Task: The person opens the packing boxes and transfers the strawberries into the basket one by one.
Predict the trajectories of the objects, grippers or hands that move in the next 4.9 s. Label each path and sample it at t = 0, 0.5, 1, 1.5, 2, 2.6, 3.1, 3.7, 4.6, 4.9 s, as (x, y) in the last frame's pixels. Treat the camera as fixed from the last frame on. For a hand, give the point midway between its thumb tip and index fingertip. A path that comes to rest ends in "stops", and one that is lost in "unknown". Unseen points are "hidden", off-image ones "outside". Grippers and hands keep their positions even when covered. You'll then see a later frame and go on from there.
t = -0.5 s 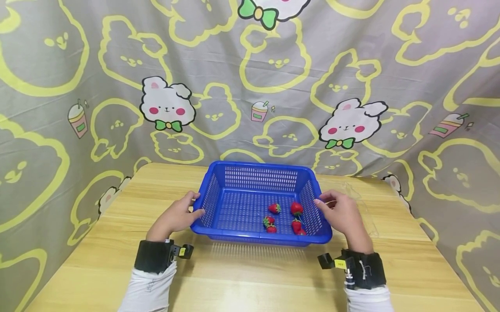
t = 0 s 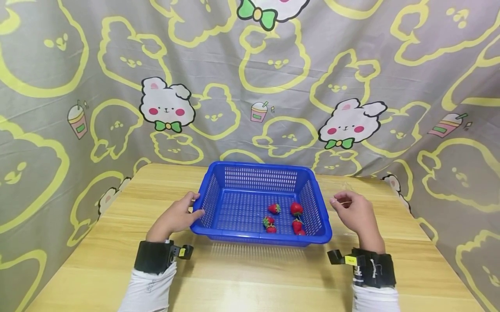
right hand: (335, 199) (344, 202) (349, 211) (349, 215) (345, 222) (344, 228) (342, 229) (342, 224) (342, 219) (342, 218)

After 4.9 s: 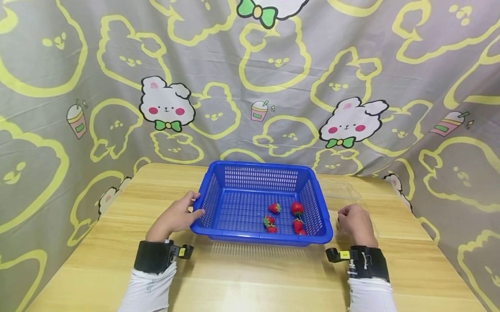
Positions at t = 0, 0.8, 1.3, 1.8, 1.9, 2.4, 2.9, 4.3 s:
right hand: (343, 218) (343, 216) (343, 214) (344, 210) (344, 209) (344, 207) (344, 204) unknown

